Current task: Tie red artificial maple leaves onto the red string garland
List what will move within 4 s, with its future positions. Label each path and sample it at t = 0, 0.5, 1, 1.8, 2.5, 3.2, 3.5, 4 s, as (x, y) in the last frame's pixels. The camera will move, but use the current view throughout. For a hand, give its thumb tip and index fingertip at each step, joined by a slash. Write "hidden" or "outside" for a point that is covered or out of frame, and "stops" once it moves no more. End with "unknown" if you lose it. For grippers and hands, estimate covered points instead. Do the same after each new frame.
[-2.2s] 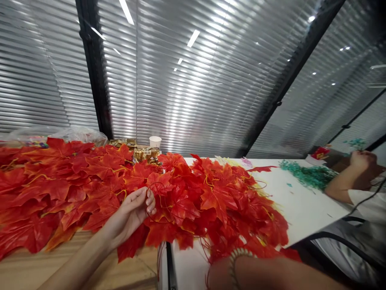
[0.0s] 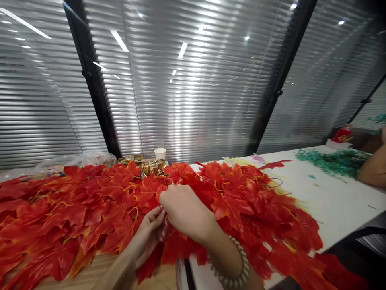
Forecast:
red string: (163, 209) (165, 203) (163, 198) (182, 191) (181, 188) (179, 190) (178, 192) (176, 193)
red artificial maple leaf: (187, 224) (188, 222) (196, 220) (197, 223) stops
left hand: (169, 212)/(166, 218) (159, 209)/(169, 213) (171, 221)/(172, 223) (177, 225)/(178, 229) (179, 225)/(180, 229) (179, 223)/(179, 232) (180, 224)/(181, 232) (183, 227)/(183, 237)
right hand: (168, 212)/(167, 219) (183, 196)/(181, 205) (176, 173)/(164, 172) (206, 163)/(195, 160) (198, 161)/(188, 158) (193, 161)/(181, 159) (192, 162)/(180, 161) (186, 165)/(174, 163)

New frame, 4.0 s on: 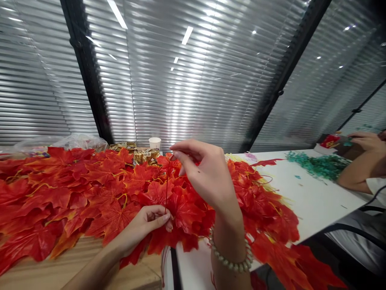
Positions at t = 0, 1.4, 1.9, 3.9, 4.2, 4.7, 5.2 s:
red string: (167, 182) (152, 195) (150, 198) (144, 196) (152, 187) (158, 182) (160, 178)
red artificial maple leaf: (184, 213) (186, 225) (186, 229) (185, 234) (183, 224) (182, 217) (182, 209)
left hand: (172, 216)/(171, 226) (179, 227)/(178, 237) (180, 232)/(181, 241) (177, 228)/(178, 240) (172, 215)/(171, 226) (169, 214)/(171, 219) (165, 209)/(166, 215)
right hand: (181, 153)/(168, 151) (157, 166)/(141, 166) (153, 170)/(135, 169) (142, 172)/(126, 171) (159, 158)/(140, 155) (172, 150)/(152, 145) (178, 149)/(163, 139)

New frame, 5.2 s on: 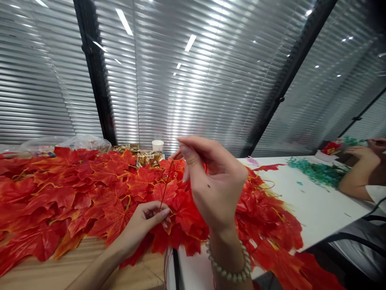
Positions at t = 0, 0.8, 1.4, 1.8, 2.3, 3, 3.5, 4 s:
red string: (166, 179) (180, 163) (190, 164) (189, 168) (178, 182) (163, 191) (158, 190) (162, 153)
red artificial maple leaf: (185, 211) (185, 197) (190, 205) (192, 205) (191, 219) (184, 222) (176, 212) (168, 201)
left hand: (169, 211)/(170, 216) (159, 199)/(159, 198) (168, 210)/(166, 207) (170, 213)/(173, 214) (169, 218)/(170, 221) (166, 209)/(169, 214) (159, 201)/(163, 201) (152, 193)/(152, 194)
right hand: (189, 151)/(175, 141) (216, 137)/(208, 129) (226, 137)/(220, 123) (222, 137)/(215, 126) (207, 146)/(200, 136) (158, 167)/(143, 163) (160, 156)/(149, 148) (194, 139)/(183, 124)

